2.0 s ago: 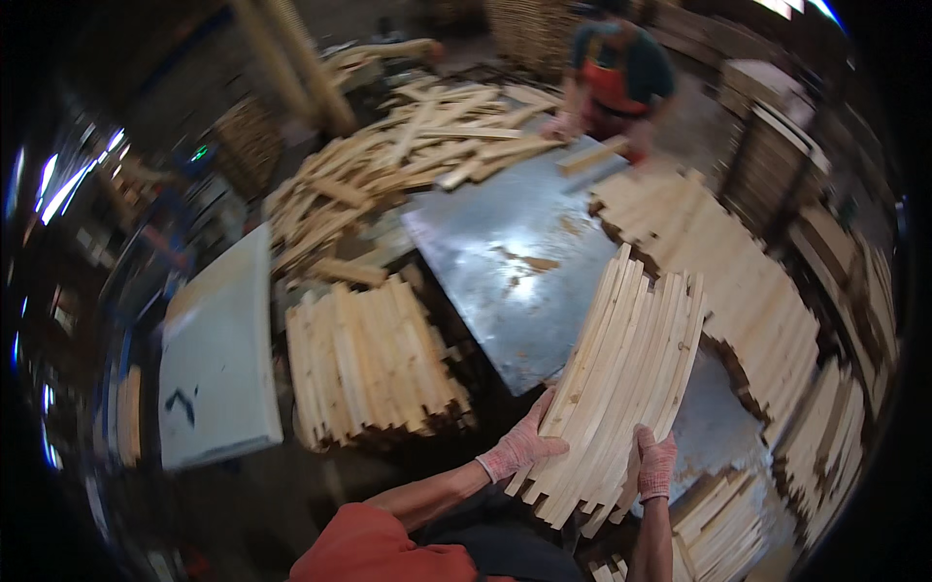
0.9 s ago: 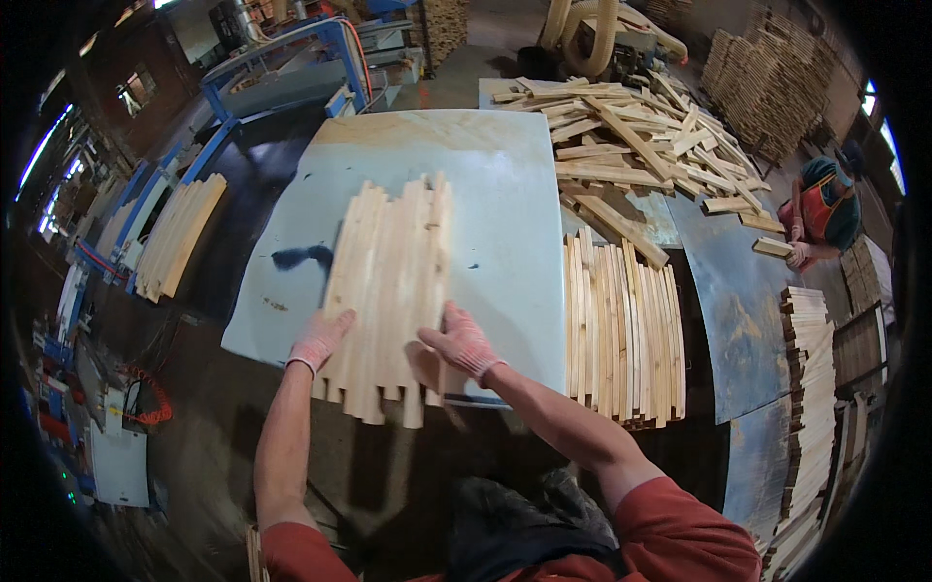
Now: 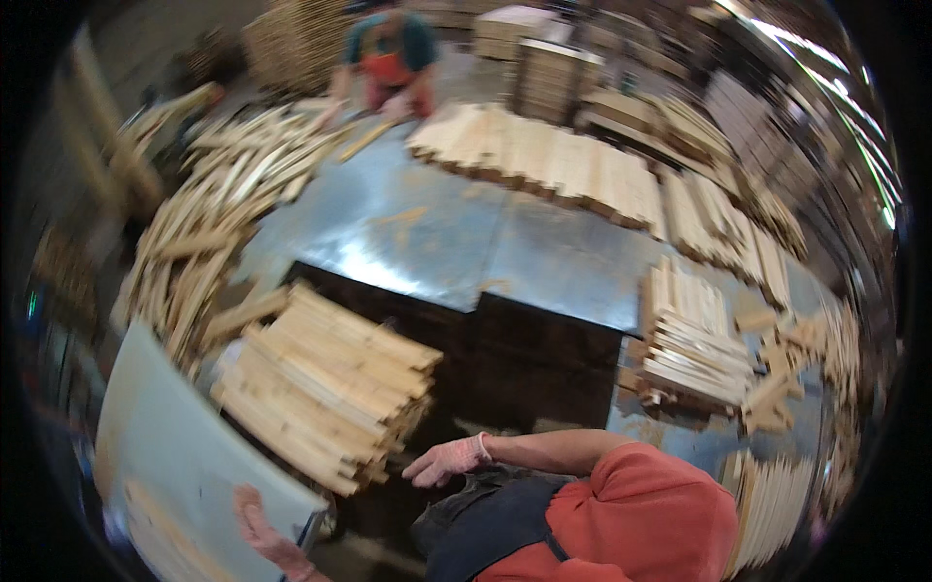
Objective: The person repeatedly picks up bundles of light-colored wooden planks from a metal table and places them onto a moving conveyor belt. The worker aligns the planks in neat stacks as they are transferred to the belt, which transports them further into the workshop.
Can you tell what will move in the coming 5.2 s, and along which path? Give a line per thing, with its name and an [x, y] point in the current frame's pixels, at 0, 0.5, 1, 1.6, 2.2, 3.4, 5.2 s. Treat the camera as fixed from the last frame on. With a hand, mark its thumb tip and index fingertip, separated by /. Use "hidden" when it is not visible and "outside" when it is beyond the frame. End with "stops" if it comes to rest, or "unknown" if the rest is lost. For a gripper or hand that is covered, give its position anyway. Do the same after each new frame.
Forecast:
wide bundle of light wooden planks: [568, 163] [568, 163] [568, 163] [583, 185] [586, 194] [560, 285] [566, 286]
left hand: [248, 507]/[241, 486] [528, 309]/[521, 305] [535, 226]/[515, 219] [529, 201]/[512, 196] [528, 209]/[519, 206] [490, 278]/[479, 268] [505, 273]/[503, 278]
right hand: [418, 484]/[405, 476] [579, 320]/[571, 321] [594, 252]/[608, 253] [615, 230]/[639, 225] [618, 251]/[633, 239] [629, 311]/[630, 318] [622, 317]/[619, 319]

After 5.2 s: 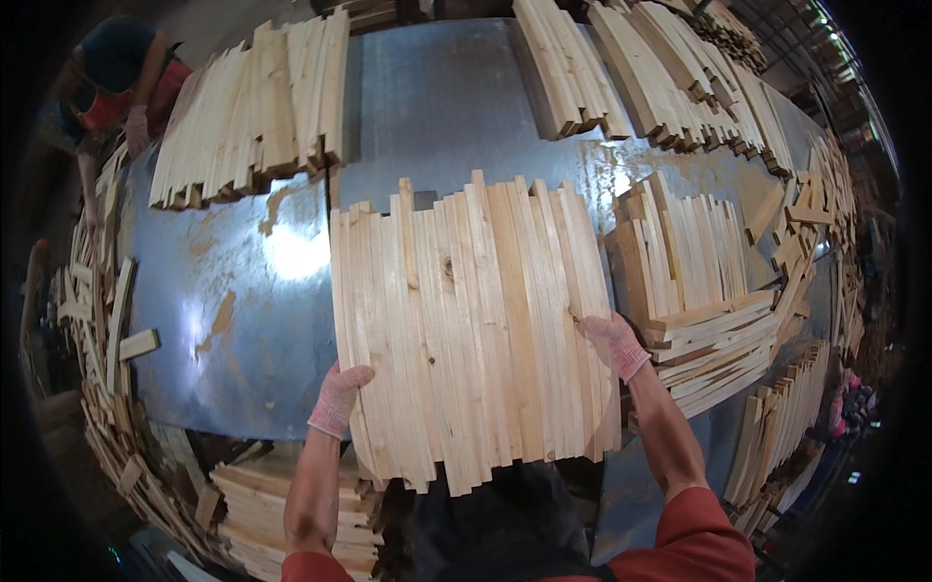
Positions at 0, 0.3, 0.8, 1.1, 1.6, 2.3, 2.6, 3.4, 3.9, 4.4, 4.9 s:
wide bundle of light wooden planks: [473, 332] [460, 357] [344, 436] [335, 512] [327, 537] [316, 551] [330, 574] outside outside outside outside
left hand: [367, 375]/[373, 359] [360, 466]/[353, 434] outside outside outside outside outside outside outside outside outside
right hand: [585, 323]/[580, 308] [580, 352]/[565, 337] [401, 454]/[382, 431] outside/[309, 576] outside outside outside outside outside outside outside

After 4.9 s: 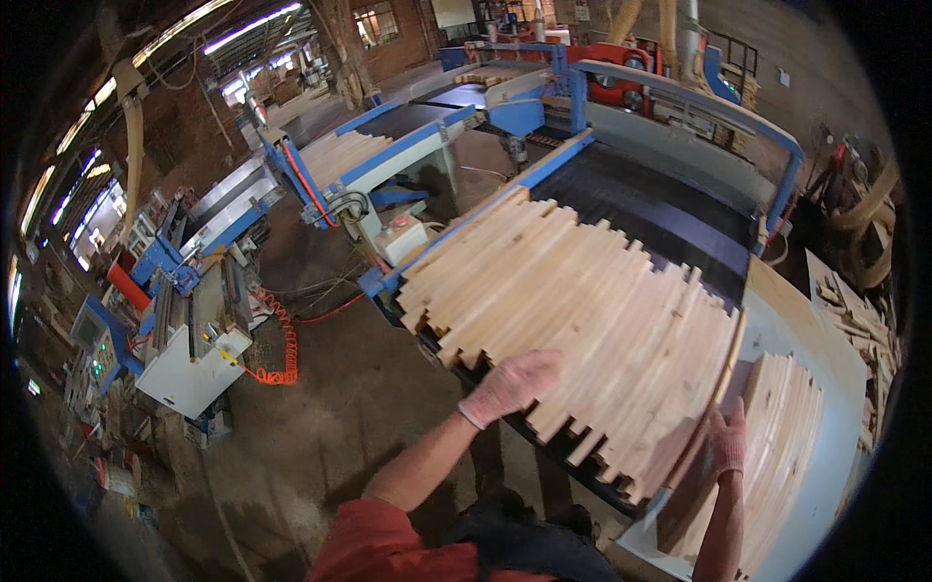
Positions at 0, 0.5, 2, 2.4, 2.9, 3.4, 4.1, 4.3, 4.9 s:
left hand: [555, 378]/[562, 361] [398, 249]/[376, 222] [425, 448]/[424, 456] [443, 448]/[440, 450] [420, 474]/[420, 474] [443, 459]/[439, 460] [434, 464]/[436, 461] [437, 450]/[438, 458] [426, 480]/[425, 479]
right hand: [715, 415]/[736, 400] [721, 428]/[741, 408] [723, 442]/[753, 429] [728, 448]/[758, 431] [729, 443]/[756, 425] [734, 439]/[757, 425] [736, 438]/[759, 422] [733, 440]/[756, 424] [736, 446]/[759, 428]

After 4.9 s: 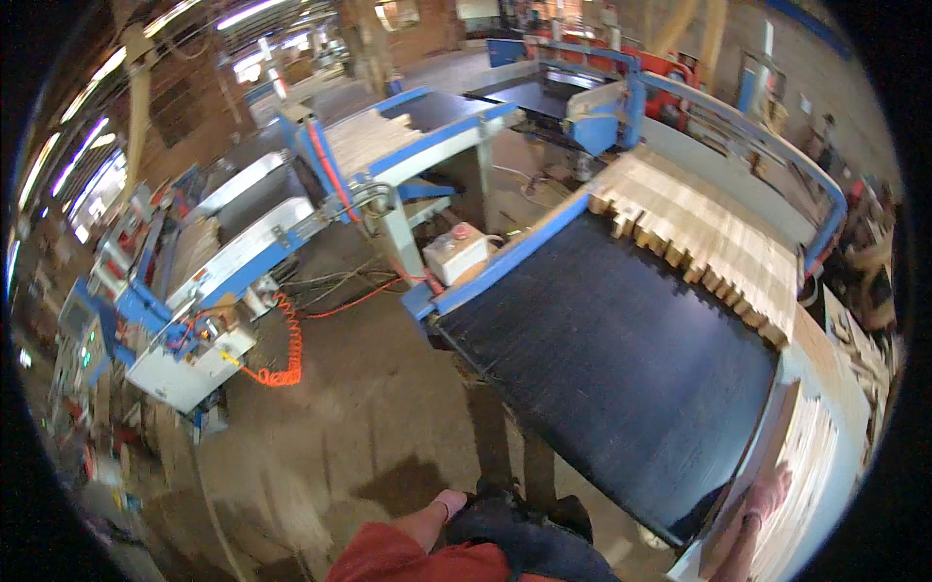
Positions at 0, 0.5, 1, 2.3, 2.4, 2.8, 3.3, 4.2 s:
small bundle of light wooden planks: [786, 473] [786, 473] [786, 473] [789, 491] [788, 493] [783, 493] [778, 492] [610, 319]
left hand: [455, 510]/[453, 508] [447, 501]/[442, 495] [455, 497]/[449, 493] [744, 502]/[742, 458] [743, 505]/[745, 460] [743, 508]/[749, 464] [752, 511]/[752, 464] [636, 425]/[638, 393]
right hand: [767, 478]/[787, 461] [760, 481]/[785, 465] [756, 477]/[783, 463] [809, 499]/[821, 499] [812, 500]/[821, 502] [818, 498]/[811, 502] [807, 500]/[793, 517] [637, 361]/[646, 361]

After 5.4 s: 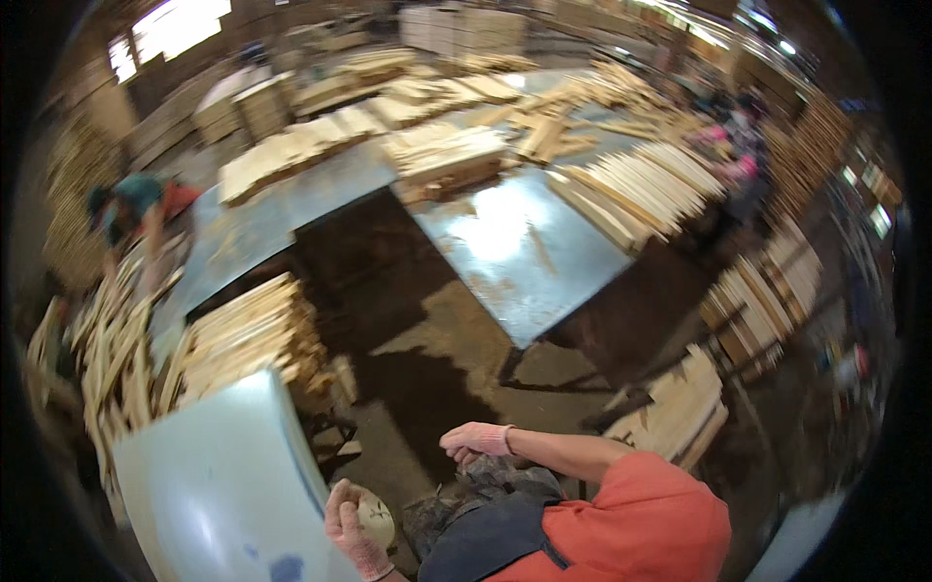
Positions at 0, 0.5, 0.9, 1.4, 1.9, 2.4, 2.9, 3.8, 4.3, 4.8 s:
single light wooden plank: hidden hidden hidden [307, 138] [307, 138] [304, 135] [311, 144] [313, 146] [365, 136] [427, 136]
single flat tan wooden plank: hidden hidden [280, 142] [280, 142] [280, 142] [279, 138] [295, 131] [301, 139] [311, 133] [311, 138]
left hand: [346, 504]/[346, 486] [293, 322]/[298, 319] [340, 253]/[340, 254] [335, 202]/[334, 210] [305, 182]/[298, 187] [298, 164]/[282, 167] [314, 164]/[302, 159] [318, 164]/[317, 171] [319, 166]/[308, 164] [294, 188]/[287, 197]
right hand: [444, 445]/[452, 446] [433, 355]/[437, 359] [413, 270]/[415, 275] [360, 196]/[364, 206] [337, 157]/[347, 148] [319, 148]/[326, 135] [314, 157]/[317, 158] [321, 160]/[327, 157] [355, 157]/[361, 157] [423, 162]/[444, 157]

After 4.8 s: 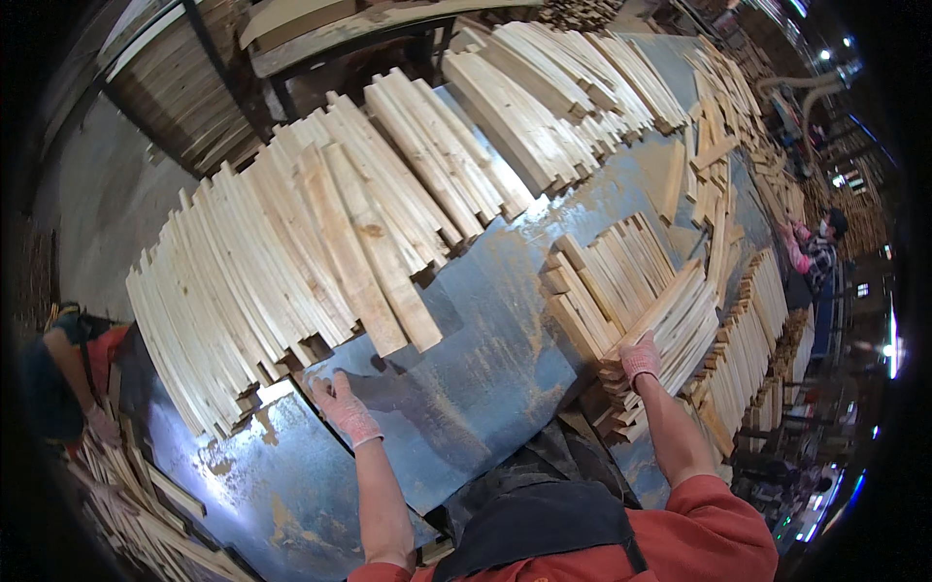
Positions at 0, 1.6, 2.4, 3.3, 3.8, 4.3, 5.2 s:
wide bundle of pale wooden planks: [320, 240] [321, 249] [445, 418] [438, 401] [438, 401] [438, 401] [435, 417]
single wooden plank with a knot: [382, 247] [382, 247] [382, 247] [524, 358] [658, 299] [645, 309] [645, 309]
left hand: [340, 375]/[320, 374] [293, 376]/[268, 364] [402, 523]/[374, 514] [554, 452]/[536, 426] [641, 325]/[625, 310] [363, 463]/[328, 459] [374, 479]/[361, 461]
right hand: [623, 344]/[649, 333] [409, 204]/[438, 175] [535, 398]/[553, 367] [542, 493]/[545, 463] [565, 493]/[563, 469] [540, 364]/[547, 340] [531, 365]/[523, 355]

